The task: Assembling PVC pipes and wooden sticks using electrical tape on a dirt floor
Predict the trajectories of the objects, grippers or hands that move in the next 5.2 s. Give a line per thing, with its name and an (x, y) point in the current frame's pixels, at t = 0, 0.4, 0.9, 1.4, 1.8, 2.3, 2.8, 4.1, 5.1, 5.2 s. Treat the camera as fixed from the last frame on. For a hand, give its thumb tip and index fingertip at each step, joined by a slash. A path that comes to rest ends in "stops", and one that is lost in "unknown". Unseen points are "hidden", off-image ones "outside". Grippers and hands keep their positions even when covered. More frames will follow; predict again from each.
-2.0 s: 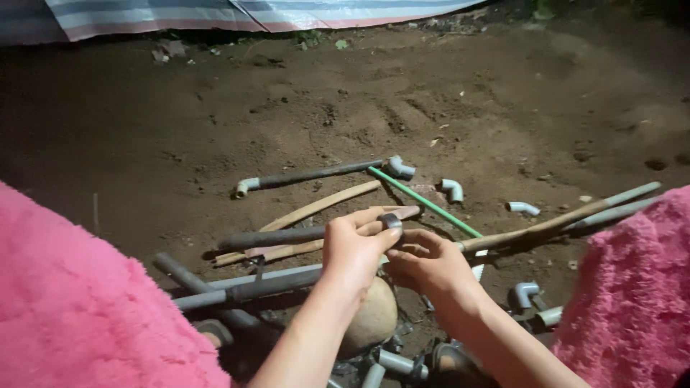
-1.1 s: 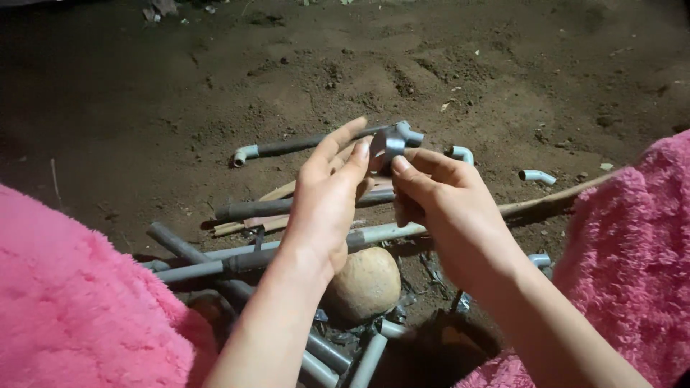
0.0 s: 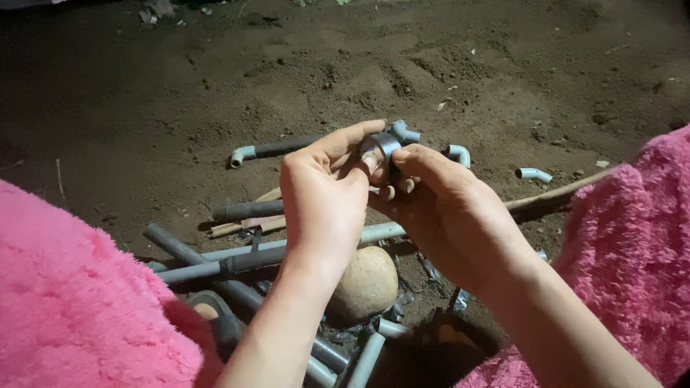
black electrical tape roll: (381, 157) (382, 159) (377, 156) (378, 153) (379, 159) (378, 160) (378, 158) (397, 158) (401, 177) (399, 177)
left hand: (370, 164)/(385, 125) (370, 163)/(387, 127) (367, 169)/(377, 123) (370, 155)/(377, 121) (366, 161)/(383, 127) (365, 162)/(381, 129) (364, 165)/(380, 126) (380, 149)/(375, 82) (387, 175)/(368, 92) (384, 172)/(360, 89)
right hand: (399, 155)/(388, 165) (399, 153)/(388, 159) (396, 154)/(377, 159) (399, 155)/(383, 157) (395, 154)/(380, 154) (396, 157)/(382, 156) (396, 155)/(381, 156) (397, 160)/(390, 167) (401, 182)/(416, 212) (400, 180)/(404, 208)

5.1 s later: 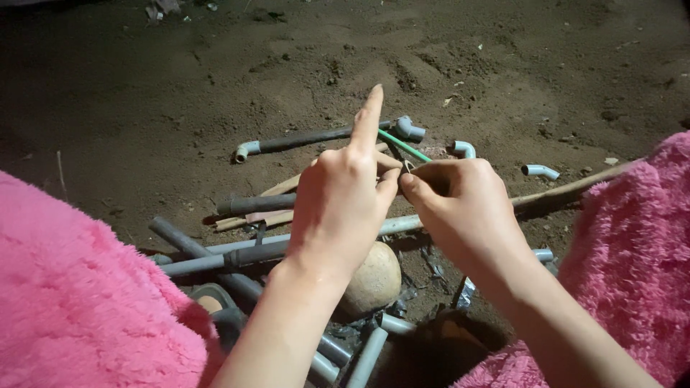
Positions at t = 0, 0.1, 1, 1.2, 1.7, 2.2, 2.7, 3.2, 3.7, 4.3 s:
black electrical tape roll: (408, 172) (405, 173) (408, 181) (404, 174) (407, 172) (414, 175) (427, 178) (384, 164) (385, 202) (388, 209)
left hand: (393, 170)/(374, 85) (390, 168)/(366, 83) (392, 185)/(372, 98) (386, 180)/(358, 89) (346, 160)/(317, 116) (385, 131)/(394, 120) (421, 135)/(422, 140) (367, 122)/(365, 141) (354, 153)/(362, 162) (369, 173)/(370, 182)
right hand: (407, 178)/(422, 209) (406, 176)/(410, 204) (414, 191)/(416, 214) (409, 187)/(400, 195) (412, 179)/(400, 187) (440, 145)/(440, 166) (436, 160)/(448, 174) (375, 177)/(396, 160) (369, 194)/(376, 220) (377, 210)/(392, 223)

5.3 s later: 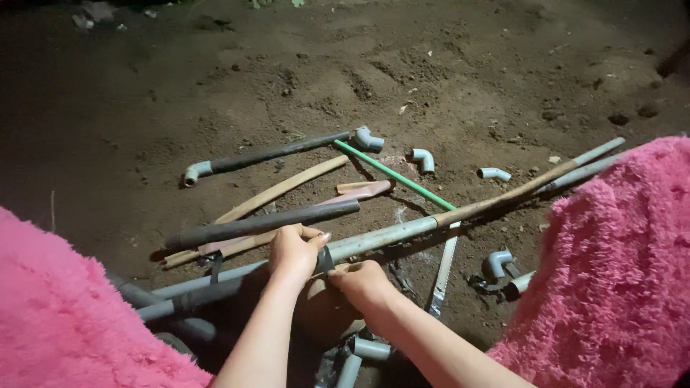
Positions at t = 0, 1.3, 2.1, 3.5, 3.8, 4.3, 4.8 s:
black electrical tape roll: (329, 272) (334, 252) (339, 251) (334, 246) (330, 242) (344, 209) (346, 190)
long joined pipe with black, grey and tan sections: (399, 232) (403, 209) (426, 192) (439, 222) (431, 225) (444, 215) (450, 210)
left hand: (327, 237)/(324, 240) (326, 215)/(321, 221) (330, 198)/(328, 202) (352, 217)/(349, 207) (366, 222)/(346, 202) (357, 184)/(327, 174) (371, 171)/(334, 160)
right hand: (330, 276)/(330, 284) (337, 248)/(333, 266) (342, 244)/(338, 252) (328, 220)/(340, 228) (329, 226)/(342, 232) (345, 225)/(355, 217) (348, 221)/(355, 234)

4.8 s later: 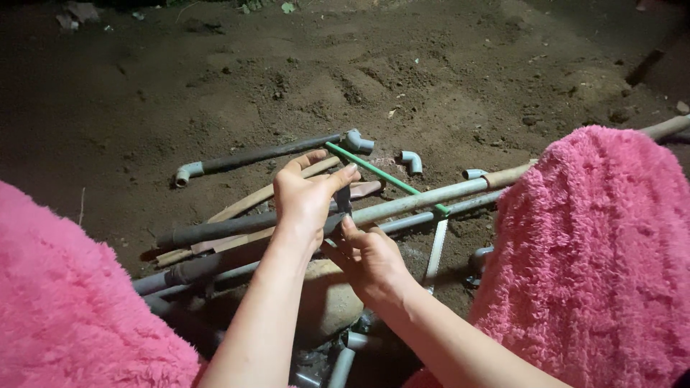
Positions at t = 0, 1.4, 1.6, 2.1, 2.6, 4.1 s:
black electrical tape roll: (341, 185) (331, 206) (330, 204) (337, 247) (331, 258) (339, 239)
long joined pipe with black, grey and tan sections: (439, 195) (422, 200) (420, 196) (409, 193) (406, 191) (412, 187)
left hand: (364, 166)/(329, 157) (348, 180)/(327, 180) (353, 193)/(328, 196) (359, 239)/(352, 236) (356, 256)/(333, 259) (314, 230)/(306, 214)
right hand: (342, 216)/(348, 229) (329, 219)/(331, 226) (327, 223)/(332, 230) (333, 223)/(318, 243) (317, 234)/(316, 236) (335, 229)/(343, 246)

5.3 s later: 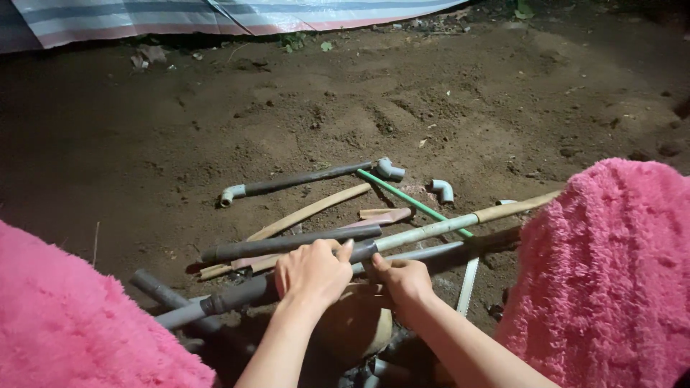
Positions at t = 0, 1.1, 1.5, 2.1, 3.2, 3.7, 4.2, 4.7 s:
black electrical tape roll: (373, 269) (371, 260) (352, 219) (347, 228) (366, 241) (365, 250) (345, 261) (347, 272)
long joined pipe with black, grey and tan sections: (437, 228) (448, 208) (445, 193) (435, 224) (441, 212) (440, 208) (435, 205) (422, 217)
left hand: (348, 244)/(339, 258) (325, 226)/(319, 253) (323, 228)/(321, 257) (358, 227)/(337, 227) (388, 252)/(376, 259) (385, 249)/(358, 255) (310, 222)/(307, 228) (355, 239)/(341, 248)
right hand: (373, 256)/(374, 273) (368, 247)/(369, 249) (368, 216)/(366, 209) (359, 234)/(354, 239) (370, 218)/(374, 238) (370, 212)/(370, 230) (367, 212)/(370, 232) (348, 242)/(351, 251)

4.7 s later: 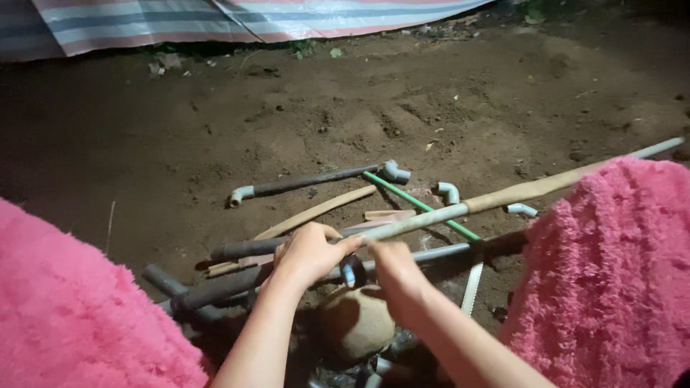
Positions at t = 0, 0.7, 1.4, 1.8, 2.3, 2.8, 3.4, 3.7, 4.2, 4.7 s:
long joined pipe with black, grey and tan sections: (428, 218) (430, 239) (415, 233) (412, 237) (396, 208) (406, 217) (418, 241) (418, 242) (406, 242) (384, 248)
left hand: (361, 238)/(347, 248) (373, 231)/(343, 268) (327, 235)/(318, 250) (318, 238)/(313, 254) (303, 212)/(304, 232) (335, 244)/(322, 253) (343, 287)/(327, 276) (328, 277)/(324, 265) (316, 277)/(324, 267) (327, 274)/(324, 266)
right hand: (353, 241)/(357, 251) (335, 283)/(337, 293) (326, 279)/(348, 305) (323, 285)/(343, 303) (394, 246)/(393, 257) (406, 210)/(395, 223) (409, 233)/(411, 240) (404, 231)/(406, 237) (432, 217)/(421, 226) (406, 226)/(396, 239)

